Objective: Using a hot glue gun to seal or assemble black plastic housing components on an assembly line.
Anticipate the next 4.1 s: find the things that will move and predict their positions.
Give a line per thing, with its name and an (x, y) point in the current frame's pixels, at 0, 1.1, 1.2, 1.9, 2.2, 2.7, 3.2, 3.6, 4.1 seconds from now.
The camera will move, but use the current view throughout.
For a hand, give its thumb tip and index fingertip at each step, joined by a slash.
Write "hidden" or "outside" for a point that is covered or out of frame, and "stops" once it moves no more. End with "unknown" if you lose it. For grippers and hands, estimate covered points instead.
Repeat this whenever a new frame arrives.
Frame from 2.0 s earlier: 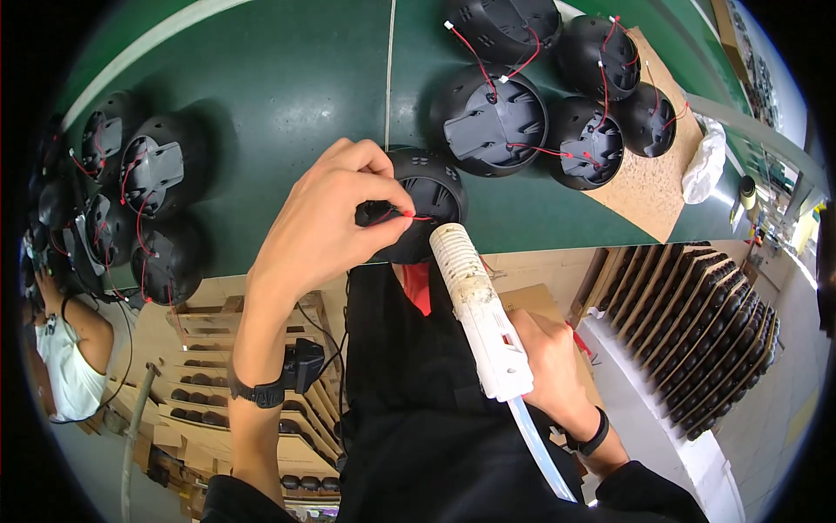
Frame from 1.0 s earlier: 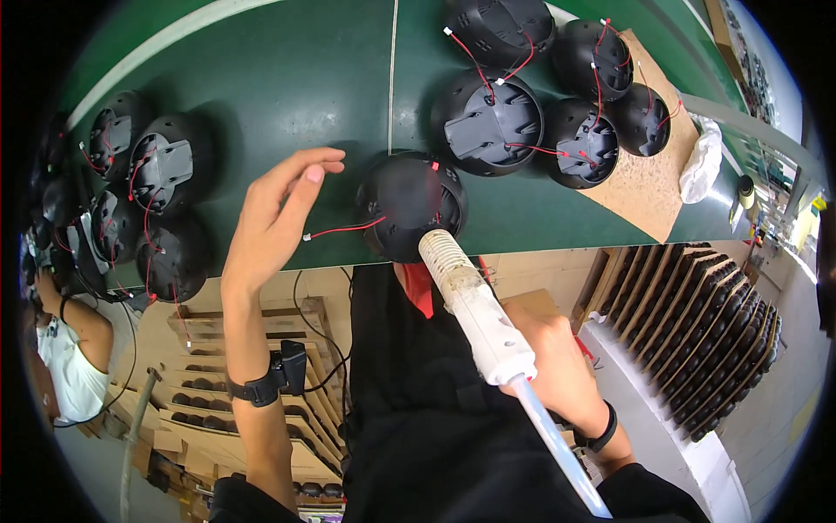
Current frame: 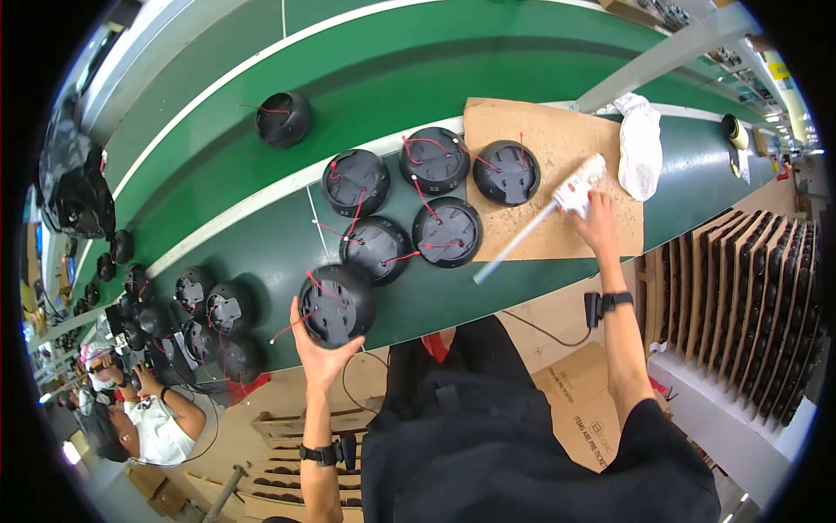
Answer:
round black housing with red wires: (336, 305) (367, 256) (367, 256) (367, 256) (367, 256) (367, 256) (369, 260) (365, 288) (321, 435)
round black housing with red wires: (447, 231) hidden hidden hidden hidden hidden hidden hidden (368, 321)
round black housing with red wires: (355, 183) (357, 185) (357, 184) (412, 130) (443, 148) stops
round black housing with red wires: (507, 173) (444, 234) (445, 234) (450, 232) (450, 232) (450, 232) (452, 236) (455, 254) (383, 335)
left hand: (365, 338)/(302, 294) (344, 227)/(327, 167) (354, 225)/(338, 156) (410, 173)/(399, 91) (433, 195)/(439, 115) (350, 295)/(336, 247) (387, 293)/(353, 249) (396, 310)/(349, 262) (371, 410)/(316, 391)
right hand: (578, 218)/(590, 197) (456, 286)/(446, 213) (455, 286)/(443, 214) (487, 155)/(481, 148) (476, 147)/(463, 149) (493, 238)/(483, 212) (460, 271)/(463, 212) (468, 283)/(468, 229) (431, 327)/(405, 294)

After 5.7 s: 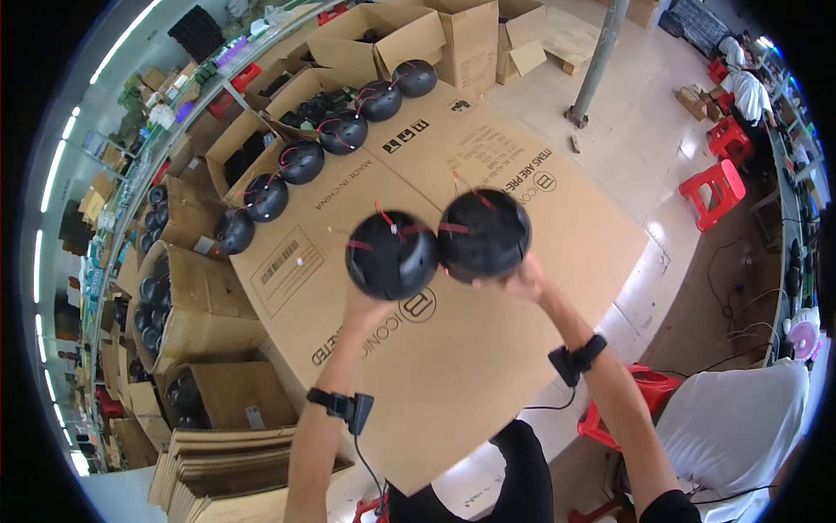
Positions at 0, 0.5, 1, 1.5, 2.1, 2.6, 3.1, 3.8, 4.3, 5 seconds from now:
round black housing with red wires: (391, 255) (393, 133) (394, 135) (272, 273) (261, 264) stops
round black housing with red wires: hidden (406, 167) (409, 170) (409, 170) (409, 170) (353, 208) (307, 222) stops
round black housing with red wires: hidden (459, 177) (462, 184) (462, 184) (462, 184) (462, 184) (462, 184) (462, 184) (447, 159) (412, 125)
round black housing with red wires: (485, 234) (467, 147) (464, 147) (464, 147) (464, 147) (464, 147) (476, 140) (448, 98) stops
left hand: (412, 290)/(385, 243) (416, 178)/(395, 143) (408, 161)/(361, 111) (303, 285)/(251, 275) (351, 266)/(315, 237) (367, 224)/(323, 194) (484, 172)/(449, 110) (456, 115)/(423, 81) (458, 176)/(426, 128) (424, 362)/(421, 335)
right hand: (482, 275)/(477, 240) (465, 196)/(478, 165) (492, 225)/(499, 198) (505, 224)/(506, 199) (501, 224)/(504, 200) (504, 226)/(507, 202) (497, 229)/(500, 201) (491, 235)/(497, 208) (494, 234)/(501, 208) (498, 291)/(498, 276)

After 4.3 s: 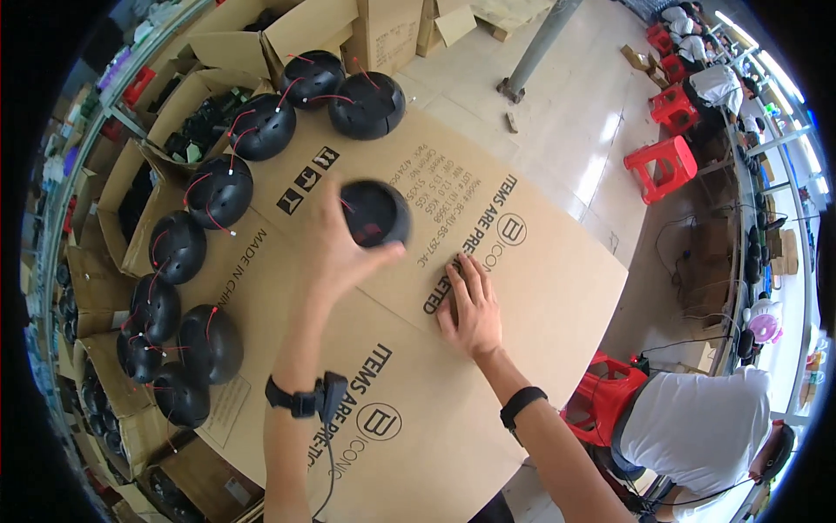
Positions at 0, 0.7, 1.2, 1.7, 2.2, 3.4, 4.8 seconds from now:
round black housing with red wires: (372, 216) (313, 157) stops
round black housing with red wires: hidden hidden outside outside outside (356, 387) (233, 265)
round black housing with red wires: hidden hidden outside outside hidden (485, 428) (308, 273)
left hand: (393, 245)/(335, 172) (393, 451)/(384, 431) (407, 408)/(392, 384) outside outside (387, 427)/(311, 393) (322, 392)/(297, 377)
right hand: (448, 303)/(453, 267) (459, 368)/(457, 350) outside outside outside (468, 433)/(521, 379) (332, 298)/(366, 215)

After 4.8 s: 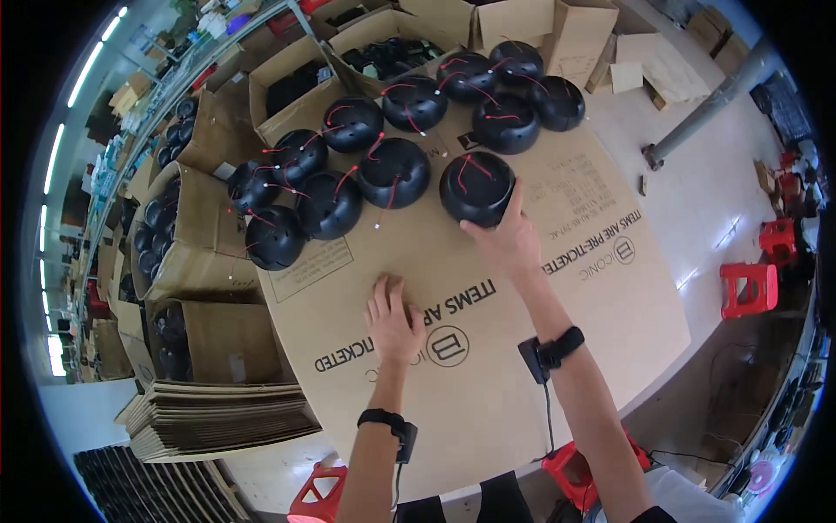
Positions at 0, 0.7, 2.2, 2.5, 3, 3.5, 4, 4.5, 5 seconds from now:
round black housing with red wires: (477, 190) (443, 139) hidden hidden hidden hidden hidden hidden hidden
left hand: (406, 304)/(395, 279) (409, 312)/(398, 284) (411, 492)/(427, 482) outside outside outside outside outside outside
right hand: (470, 227)/(527, 180) (434, 175)/(492, 133) outside outside outside outside outside outside outside

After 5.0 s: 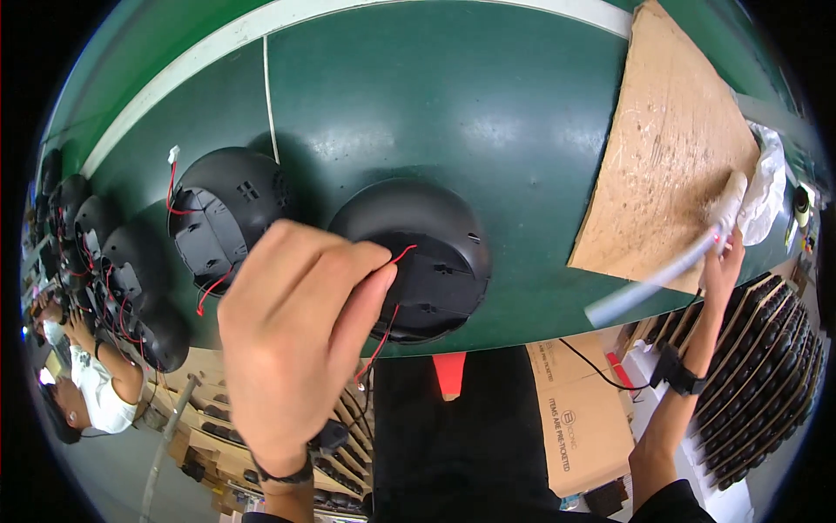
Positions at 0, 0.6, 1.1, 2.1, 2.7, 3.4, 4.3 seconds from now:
white hot glue gun: (725, 212) (647, 386) (495, 400) (506, 408) (513, 436) (522, 433) (684, 387)
round black housing with red wires: (411, 261) (411, 261) (411, 261) (411, 261) (411, 261) (411, 261) (451, 244)
left hand: (368, 276)/(366, 257) (421, 235)/(422, 215) (426, 239)/(426, 229) (373, 327)/(333, 278) (389, 338)/(373, 351) (352, 359)/(333, 371) (467, 321)/(382, 217)
right hand: (708, 240)/(725, 224) (621, 406)/(610, 396) (500, 416)/(508, 393) (522, 428)/(534, 407) (524, 452)/(531, 430) (534, 449)/(543, 436) (639, 448)/(646, 403)

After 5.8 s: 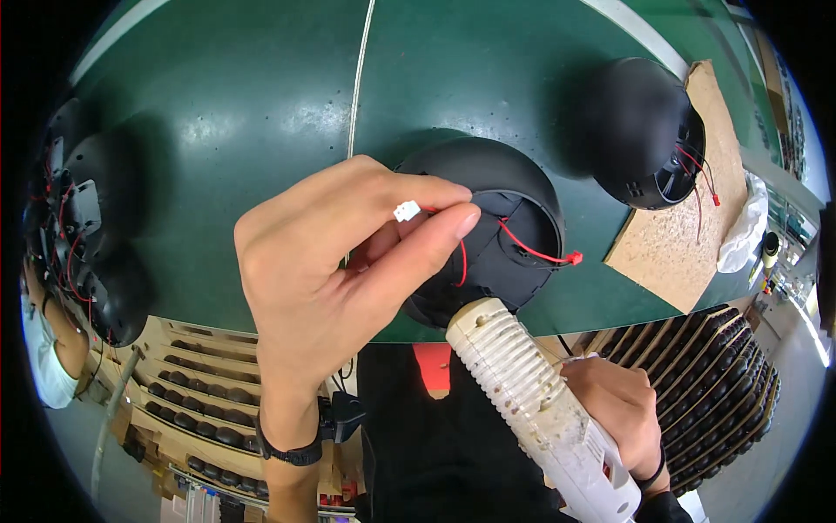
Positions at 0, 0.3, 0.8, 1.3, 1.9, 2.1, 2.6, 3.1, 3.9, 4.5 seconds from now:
white hot glue gun: (542, 408) (543, 408) (555, 409) (582, 400) (552, 377) (566, 374) (583, 384) (648, 401) (720, 199) hidden
round black housing with red wires: (640, 133) (640, 133) (640, 133) (640, 133) (640, 133) (640, 133) (640, 133) (640, 133) (640, 133) (641, 219)
round black housing with red wires: (478, 233) (478, 233) (478, 233) (478, 233) (478, 233) (478, 233) (478, 233) (468, 233) (362, 253) (237, 374)
left hand: (441, 217)/(439, 191) (436, 224)/(434, 196) (389, 392)/(395, 367) (488, 271)/(516, 250) (574, 181)/(575, 162) (567, 183)/(565, 159) (419, 285)/(449, 239) (418, 323)/(445, 156) (407, 316)/(282, 254) (286, 403)/(193, 386)
right hand: (554, 431)/(564, 404) (557, 433)/(566, 409) (573, 443)/(583, 417) (567, 429)/(577, 398) (564, 403)/(581, 384) (573, 401)/(594, 385) (570, 417)/(587, 389) (628, 434)/(632, 414) (609, 203)/(685, 113) (592, 187)/(747, 202)

